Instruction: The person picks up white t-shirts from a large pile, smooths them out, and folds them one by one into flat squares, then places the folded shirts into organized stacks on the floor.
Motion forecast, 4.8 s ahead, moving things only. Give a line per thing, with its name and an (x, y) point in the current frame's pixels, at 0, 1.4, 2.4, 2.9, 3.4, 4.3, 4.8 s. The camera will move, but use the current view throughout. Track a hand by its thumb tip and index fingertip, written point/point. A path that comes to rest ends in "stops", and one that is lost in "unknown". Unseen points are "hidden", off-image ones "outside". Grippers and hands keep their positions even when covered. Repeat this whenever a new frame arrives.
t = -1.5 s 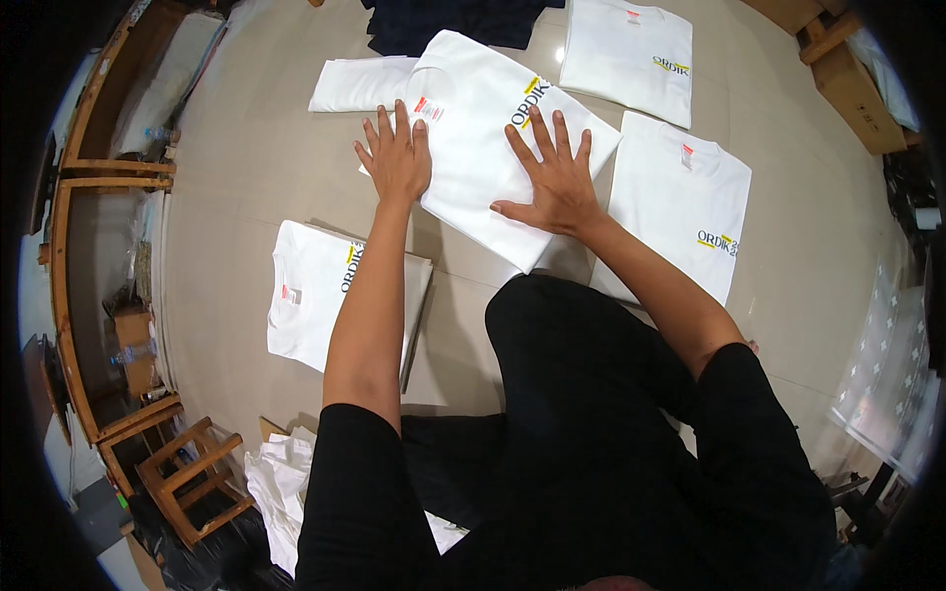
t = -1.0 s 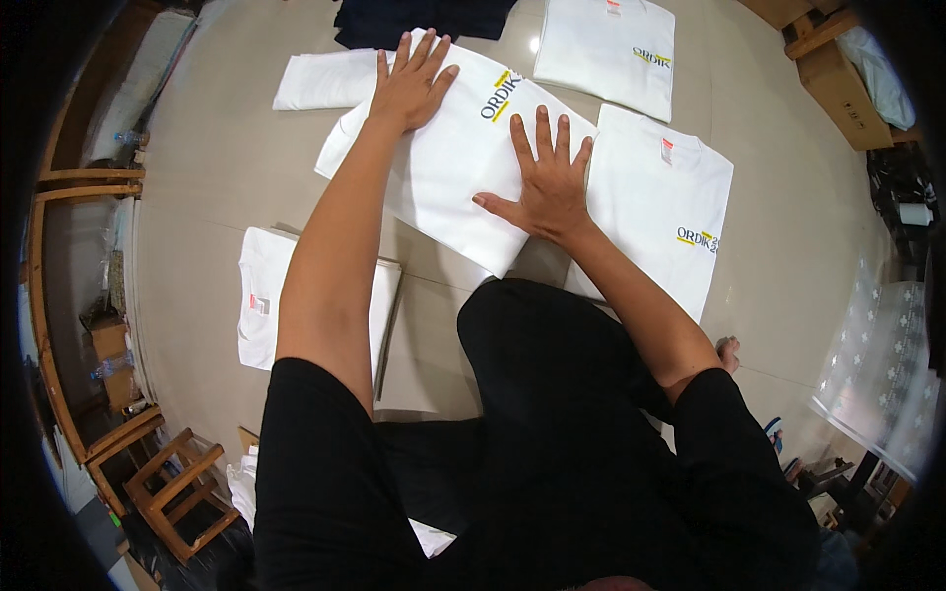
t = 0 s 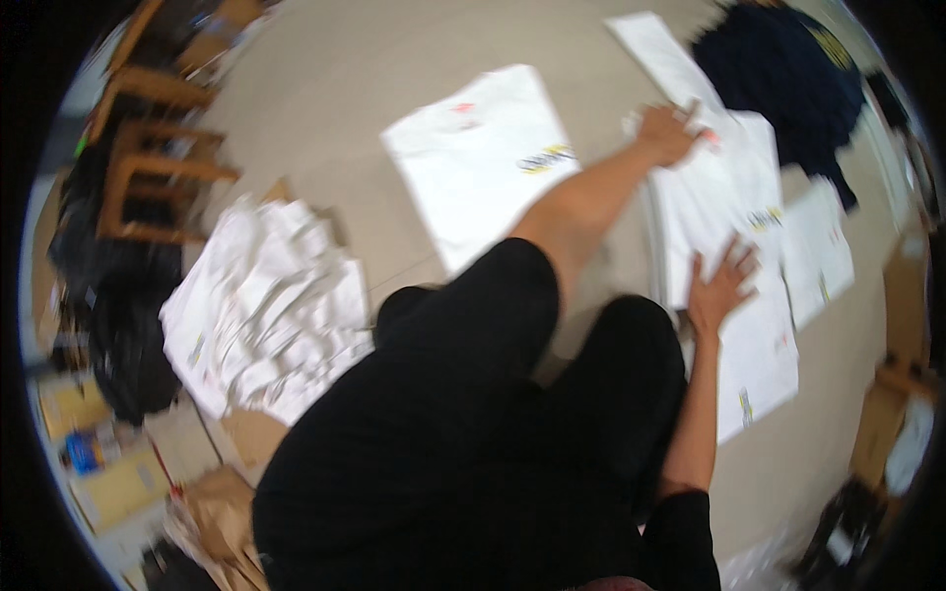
white t-shirt with ORDIK logo: (222, 303) (197, 331) (141, 509) (148, 371) (121, 456) (349, 269) (392, 317)
left hand: (709, 134)/(691, 101) (223, 305)/(220, 307) unknown
right hand: (698, 253)/(740, 235) (725, 332)/(746, 311) (295, 407)/(232, 327) (262, 399)/(200, 304) (258, 321)/(255, 299) (924, 259)/(920, 245) unknown

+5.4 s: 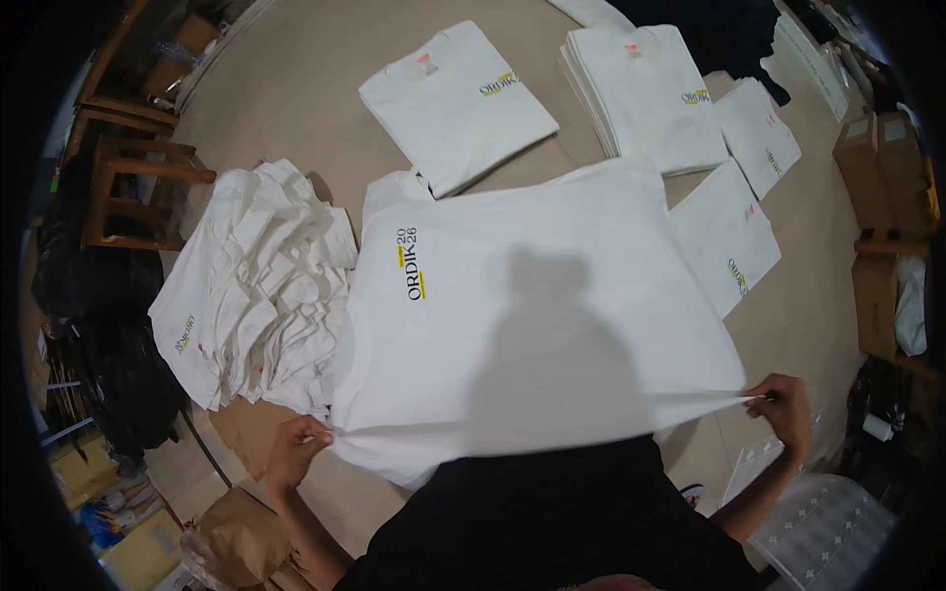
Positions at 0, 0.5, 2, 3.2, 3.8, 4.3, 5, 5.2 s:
white t-shirt with ORDIK logo: (525, 318) (529, 296) (521, 293) (536, 145) (549, 294) (568, 291) (549, 287) (526, 285)
left hand: (330, 435)/(328, 437) (346, 248)/(366, 258) (318, 248)/(332, 245) (187, 221)/(191, 219) (360, 360)/(356, 370) (479, 326)/(480, 313) (490, 329)/(473, 305) (436, 308)/(411, 286)
right hand: (752, 404)/(752, 398) (667, 188)/(662, 203) (667, 168)/(659, 182) (796, 128)/(783, 142) (737, 284)/(731, 292) (733, 291)/(726, 300) (701, 291)/(708, 290) (698, 263)/(702, 255)

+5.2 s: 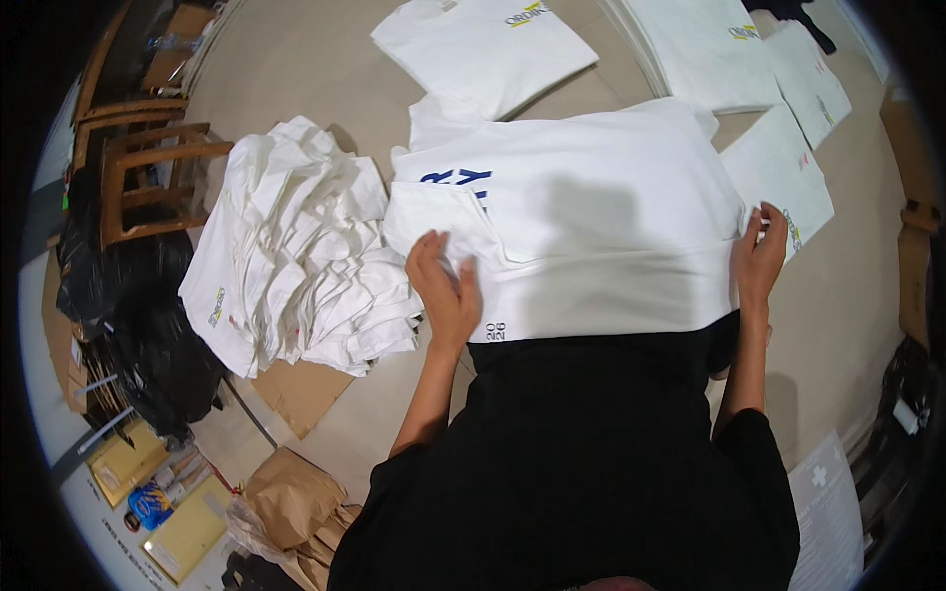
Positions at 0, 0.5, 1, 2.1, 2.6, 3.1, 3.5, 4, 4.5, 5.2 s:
white t-shirt with ORDIK logo: (569, 229) (566, 230) (563, 234) (564, 223) (561, 220) (570, 224) (566, 221) (558, 216) (559, 200) (573, 205)
left hand: (472, 257)/(442, 235) (393, 193)/(393, 193) (394, 189)/(392, 189) (387, 195)/(395, 200) (401, 240)/(416, 247) (434, 257)/(408, 231) (394, 181)/(400, 176) (391, 138)/(413, 143) (391, 121)/(399, 114) (343, 153)/(349, 140)
right hand: (750, 211)/(754, 202) (477, 199)/(455, 188) (479, 223)/(471, 215) (490, 298)/(468, 247) (488, 307)/(476, 240) (446, 271)/(438, 208) (549, 138)/(547, 119) (654, 79)/(666, 81) (704, 96)/(715, 96) (736, 101)/(740, 97)

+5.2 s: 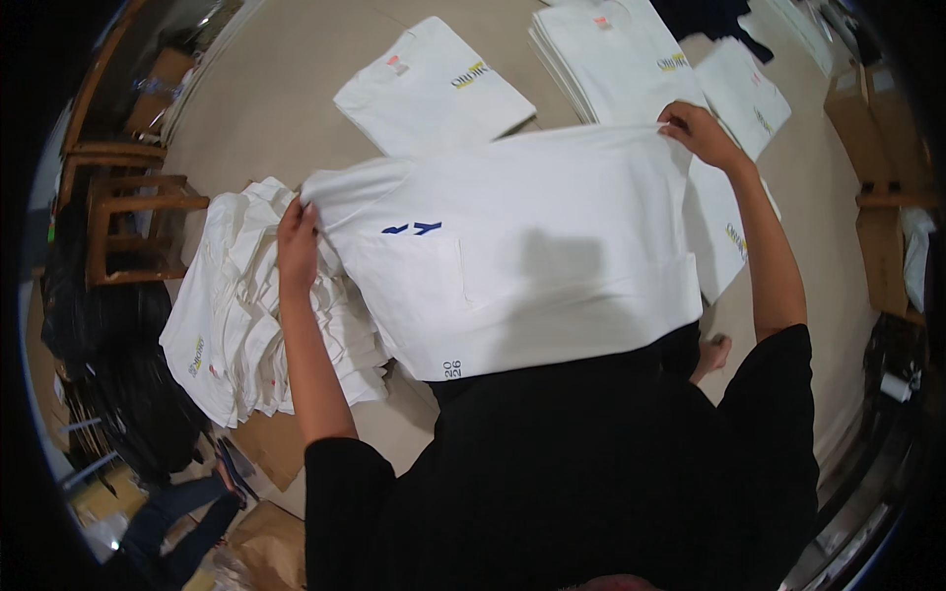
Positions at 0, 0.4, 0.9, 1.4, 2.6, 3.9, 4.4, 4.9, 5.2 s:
white t-shirt with ORDIK logo: (517, 251) (534, 278) (522, 282) (535, 280) (540, 276) (515, 278) (513, 276) (512, 279) (523, 280)
left hand: (311, 215)/(316, 203) (328, 321)/(331, 308) (324, 265)/(324, 260) (328, 253)/(327, 256) (355, 247)/(354, 243) (420, 343)/(419, 334) (411, 362)/(410, 342) (403, 354)/(400, 337) (384, 287)/(366, 261)
right hand: (664, 130)/(668, 126) (695, 239)/(693, 228) (644, 212)/(642, 209) (649, 204)/(648, 203) (638, 174)/(636, 174) (444, 346)/(433, 323) (441, 335)/(437, 326) (473, 340)/(469, 334) (475, 345)/(468, 339)

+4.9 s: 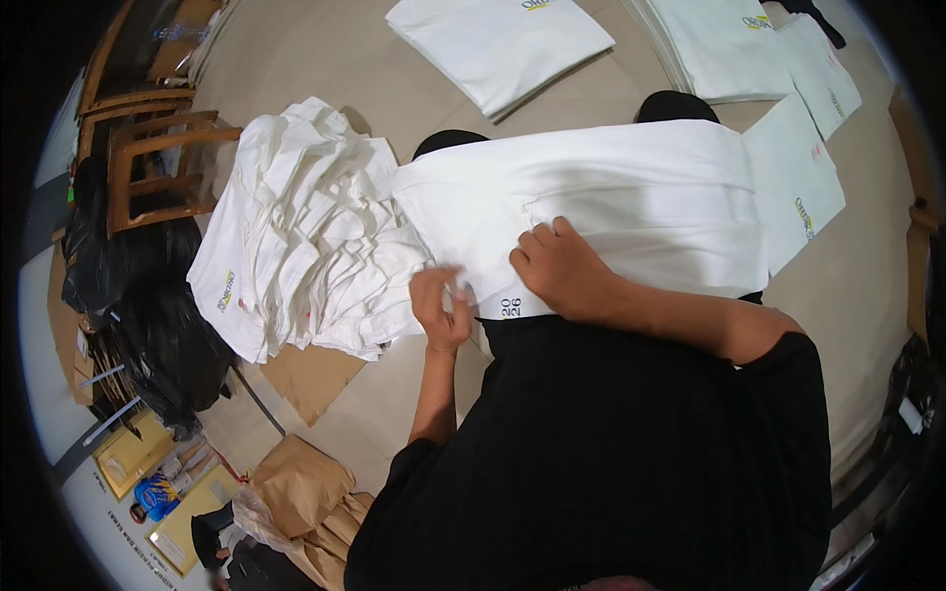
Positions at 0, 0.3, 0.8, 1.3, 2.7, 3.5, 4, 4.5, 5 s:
white t-shirt with ORDIK logo: (584, 214) (595, 217) (587, 213) (622, 215) (646, 207) (505, 182) (488, 195) (494, 193) (480, 197)
left hand: (456, 286)/(454, 266) (441, 211)/(421, 183) (414, 219)/(419, 208) (455, 178)/(433, 145) (761, 91)/(752, 93) (373, 147)/(383, 120) (384, 187)/(400, 182) (396, 191)/(414, 186) (353, 207)/(364, 189)
right hand: (536, 276)/(532, 269) (537, 281)/(530, 274) (537, 282)/(530, 276) (739, 257)/(734, 283) (814, 267)/(807, 249) (594, 216)/(568, 203) (498, 312)/(502, 309) (507, 312)/(506, 308) (511, 303)/(498, 291)

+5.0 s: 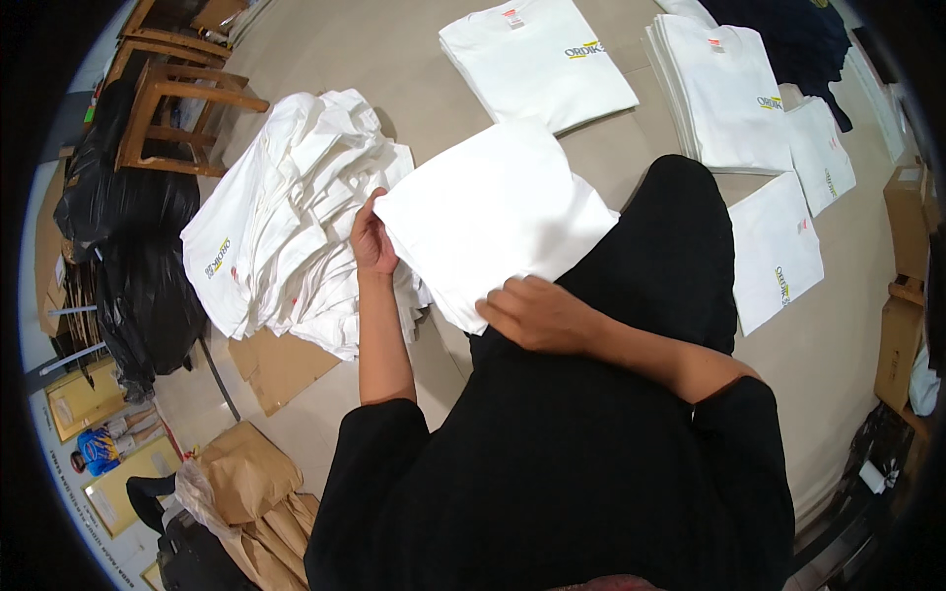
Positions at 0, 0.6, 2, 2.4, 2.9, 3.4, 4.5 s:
white t-shirt with ORDIK logo: (492, 219) (638, 137) (665, 261) (662, 261) (664, 274) (659, 280) (651, 274)
left hand: (367, 203)/(381, 188) (378, 121)/(366, 97) (585, 249)/(577, 262) (585, 259)/(577, 273) (577, 283)/(563, 294) (589, 242)/(575, 255) (614, 175)/(596, 188)
right hand: (505, 321)/(495, 308) (782, 215)/(808, 194) (729, 294)/(711, 296) (726, 300)/(726, 312) (720, 338)/(720, 359) (729, 304)/(707, 306) (741, 268)/(722, 279)

